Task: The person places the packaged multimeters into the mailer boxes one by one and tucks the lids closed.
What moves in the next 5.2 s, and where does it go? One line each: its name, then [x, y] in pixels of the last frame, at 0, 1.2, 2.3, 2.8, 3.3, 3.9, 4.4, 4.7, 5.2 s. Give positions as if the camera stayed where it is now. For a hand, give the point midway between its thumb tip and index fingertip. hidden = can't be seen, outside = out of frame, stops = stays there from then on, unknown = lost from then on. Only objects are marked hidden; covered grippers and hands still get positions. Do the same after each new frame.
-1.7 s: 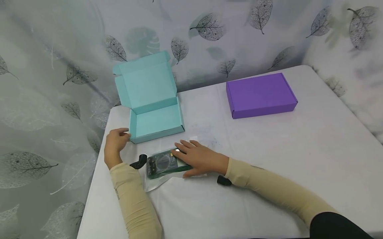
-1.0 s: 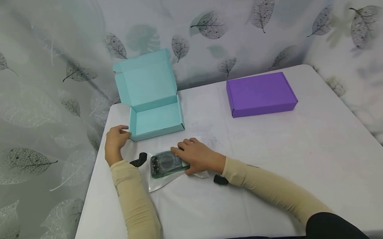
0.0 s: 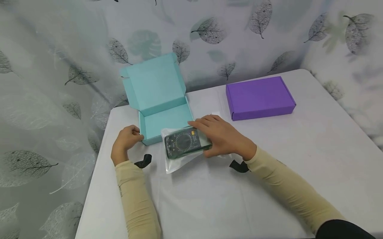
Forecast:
teal mailer box: [163, 114] [193, 115] [200, 115] stops
multimeter in plastic bag: [189, 141] [200, 119] [200, 119] [199, 122] [199, 125] [198, 127] stops
left hand: [142, 135] [167, 142] [172, 124] [180, 125] [182, 129] [185, 137] [185, 138] [186, 139] [186, 135]
right hand: [198, 138] [210, 118] [209, 117] [209, 119] [209, 121] [208, 124] [209, 127] [209, 129] [213, 118]

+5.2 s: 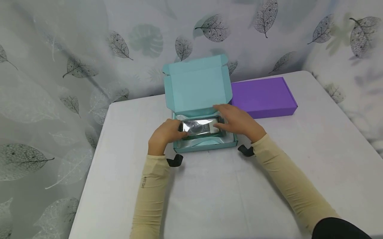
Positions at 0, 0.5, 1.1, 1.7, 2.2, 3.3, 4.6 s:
left hand: [187, 133] [188, 128] [188, 126] [187, 123] [176, 113] [169, 102] [172, 107]
right hand: [216, 117] [224, 115] [224, 120] [227, 122] [227, 120] [233, 94] [234, 92]

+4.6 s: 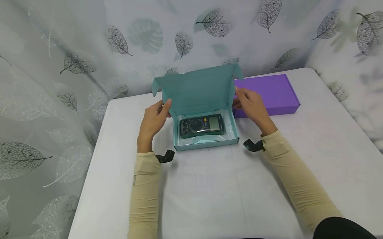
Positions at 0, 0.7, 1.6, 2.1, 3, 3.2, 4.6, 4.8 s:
teal mailer box: [202, 114] [202, 115] [203, 118] [203, 120] [204, 122] [204, 122] stops
left hand: [172, 105] [172, 107] [175, 104] [175, 107] [165, 105] [164, 106] [165, 115] [166, 116]
right hand: [236, 90] [235, 92] [235, 97] [235, 96] [242, 87] [242, 90] [243, 104] [243, 106]

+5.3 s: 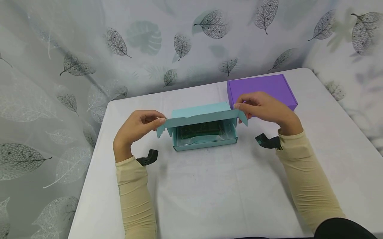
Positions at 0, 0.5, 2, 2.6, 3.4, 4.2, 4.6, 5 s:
teal mailer box: [203, 125] [203, 125] [203, 125] [203, 125] [202, 122] [201, 114] stops
left hand: [166, 121] [169, 126] [175, 138] [176, 136] [175, 131] stops
right hand: [238, 110] [237, 115] [236, 134] [230, 132] [228, 124] [232, 123] stops

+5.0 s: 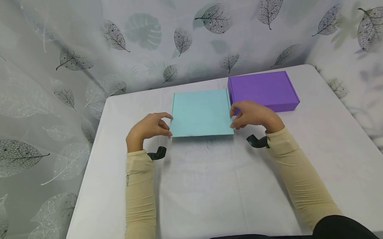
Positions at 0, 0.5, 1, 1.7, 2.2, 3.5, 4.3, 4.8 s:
left hand: [174, 127] [174, 124] [175, 124] [175, 123] [176, 123] [177, 122] [182, 122] [182, 120]
right hand: [234, 123] [233, 124] [233, 124] [233, 124] [232, 121] [224, 119] stops

